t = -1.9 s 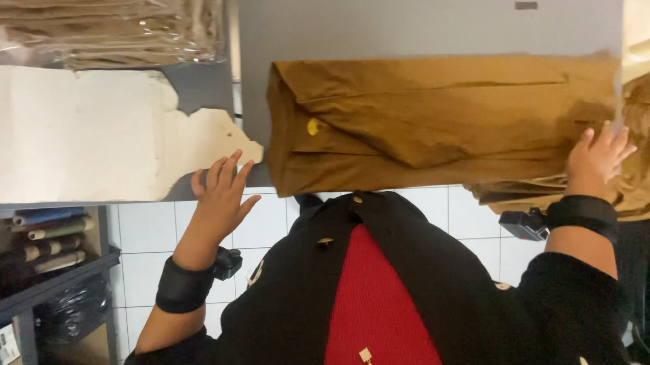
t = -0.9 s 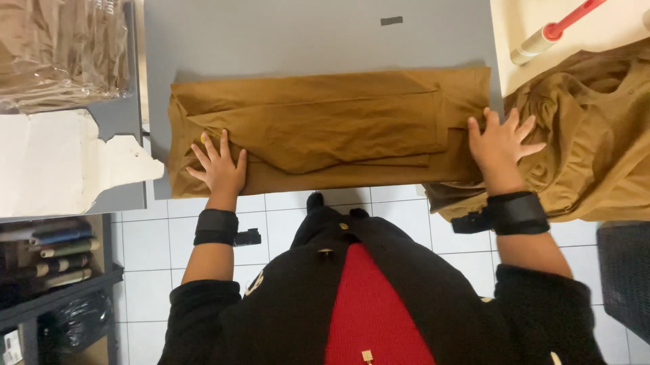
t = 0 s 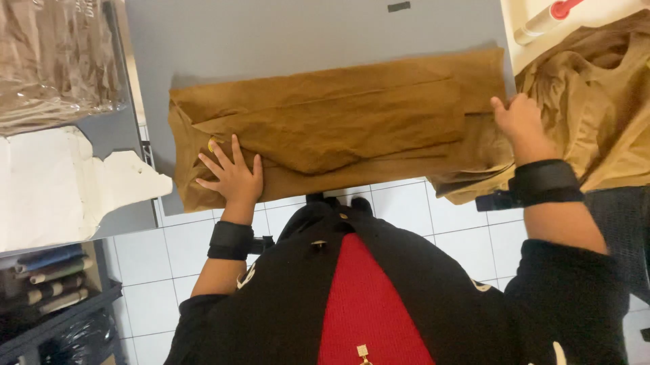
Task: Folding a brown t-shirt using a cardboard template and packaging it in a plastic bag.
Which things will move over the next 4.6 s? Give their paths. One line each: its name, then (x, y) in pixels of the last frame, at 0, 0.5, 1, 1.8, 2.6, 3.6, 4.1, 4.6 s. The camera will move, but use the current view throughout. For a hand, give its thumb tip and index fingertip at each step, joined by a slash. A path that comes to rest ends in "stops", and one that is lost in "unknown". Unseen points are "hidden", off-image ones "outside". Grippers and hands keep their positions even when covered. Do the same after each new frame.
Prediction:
brown t-shirt: (340, 130) (337, 131) (319, 141) (324, 129) (277, 133) (300, 130) (307, 131) (315, 117)
left hand: (258, 158)/(233, 136) (257, 150)/(236, 126) (292, 153)/(276, 127) (341, 154)/(332, 127) (308, 149)/(304, 121) (328, 94)/(327, 80) (334, 75)/(334, 66) (345, 144)/(351, 130)
right hand: (491, 100)/(510, 104) (480, 143)/(507, 139) (472, 139)/(463, 145) (477, 91)/(471, 81) (357, 167)/(357, 134) (354, 192)/(341, 173) (339, 199)/(330, 176) (409, 194)/(417, 167)

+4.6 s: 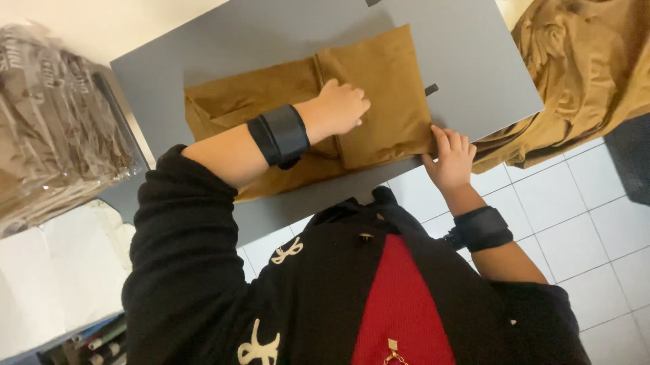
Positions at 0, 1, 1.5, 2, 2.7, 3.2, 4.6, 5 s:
brown t-shirt: (320, 101) (319, 100) (318, 100) (356, 80) (344, 100) (328, 104) (336, 103) (393, 133)
left hand: (357, 121)/(359, 105) (361, 160)/(359, 126) (366, 160)/(353, 132) (327, 149)/(311, 126) (328, 188)/(332, 170) (318, 191)/(324, 176) (285, 169)/(295, 154) (323, 164)/(323, 138)
right hand: (430, 155)/(433, 126) (398, 72)/(388, 45) (413, 79)/(418, 60) (459, 34)/(451, 28) (331, 135)/(323, 108) (311, 145)/(303, 118) (373, 145)/(359, 138) (480, 63)/(471, 82)

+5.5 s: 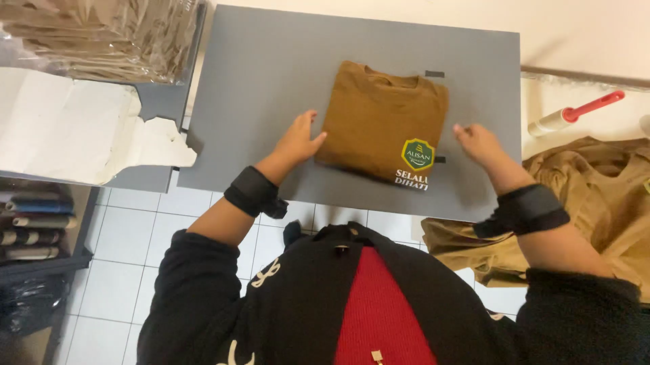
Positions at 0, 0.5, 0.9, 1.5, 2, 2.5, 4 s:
brown t-shirt: (384, 124) (370, 119) (372, 133) (354, 153) (336, 131) (357, 138) (357, 138)
red-handled lint roller: (574, 114) (574, 114) (574, 114) (572, 137) (406, 187) (417, 195) (468, 116)
left hand: (324, 130)/(313, 107) (303, 154)/(297, 149) (313, 181)/(305, 161) (345, 217)/(360, 196) (338, 200)/(355, 181) (295, 206)/(314, 196) (343, 199)/(362, 182)
right hand: (454, 125)/(463, 134) (412, 167)/(423, 159) (420, 185)/(423, 173) (580, 147)/(587, 139) (421, 202)/(428, 182) (420, 207)/(436, 192) (458, 128)/(468, 117)

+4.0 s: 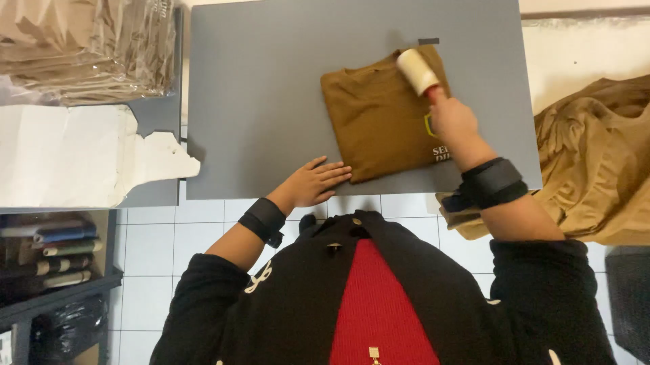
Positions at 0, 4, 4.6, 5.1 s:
red-handled lint roller: (434, 93) hidden (457, 159) (457, 159)
clear plastic bag: hidden outside (240, 192) (250, 179)
left hand: (332, 192)/(348, 173) outside (310, 204)/(315, 208) (343, 234)/(343, 231)
right hand: (435, 108)/(443, 96) (494, 141)/(502, 126) (425, 161)/(429, 144) (320, 188)/(321, 171)

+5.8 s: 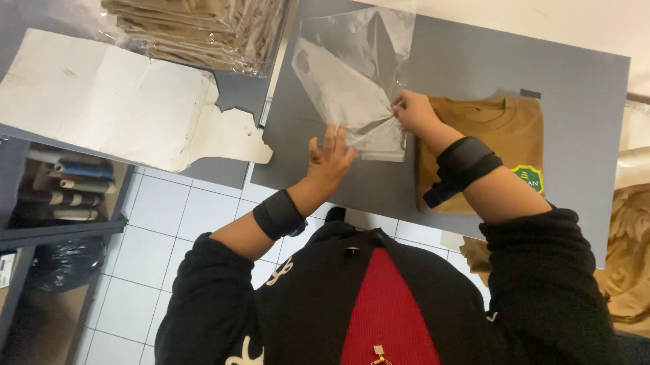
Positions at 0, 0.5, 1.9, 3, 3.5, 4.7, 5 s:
brown t-shirt: (481, 154) (481, 154) (434, 212) (439, 170) (437, 213) (420, 227) (411, 211)
clear plastic bag: (353, 83) (354, 98) (291, 98) (291, 98) (291, 98) (371, 112) (376, 104)
left hand: (343, 155)/(347, 146) (334, 161)/(334, 157) (357, 207)/(390, 208) (400, 148)/(382, 143) (401, 186)/(411, 168) (362, 151)/(377, 139) (366, 148)/(373, 145)
right hand: (395, 107)/(395, 106) (416, 117)/(431, 97) (463, 235)/(457, 223) (470, 166)/(487, 143) (449, 204)/(441, 177) (436, 225)/(444, 215) (426, 212)/(433, 199)

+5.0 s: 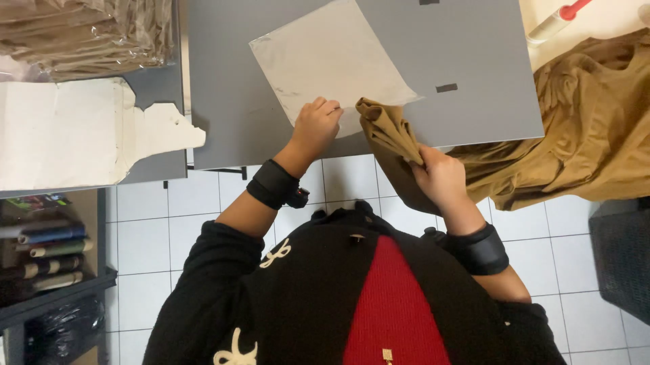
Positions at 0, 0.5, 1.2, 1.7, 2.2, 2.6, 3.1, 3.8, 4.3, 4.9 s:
brown t-shirt: (398, 150) (389, 143) (392, 149) (390, 111) (396, 88) (401, 90) (397, 94) (416, 101) (413, 110) (415, 93)
clear plastic bag: (331, 67) (317, 64) (340, 62) (369, 38) (342, 64) (334, 72) (334, 74) (338, 78) (331, 88) (339, 72)
left hand: (336, 118)/(342, 113) (348, 97)/(350, 86) (367, 96)/(371, 81) (386, 111)/(398, 95) (354, 139)/(358, 101) (332, 152)/(340, 119) (321, 144)/(341, 131) (305, 138)/(297, 110) (286, 140)/(281, 108) (382, 135)/(369, 116)
right hand: (414, 160)/(416, 146) (400, 149)/(401, 136) (393, 147)/(399, 141) (397, 109)/(399, 106) (396, 82)/(393, 78) (412, 84)/(400, 75) (400, 102)/(397, 66) (403, 131)/(391, 111) (400, 159)/(397, 138) (392, 142)/(382, 129)

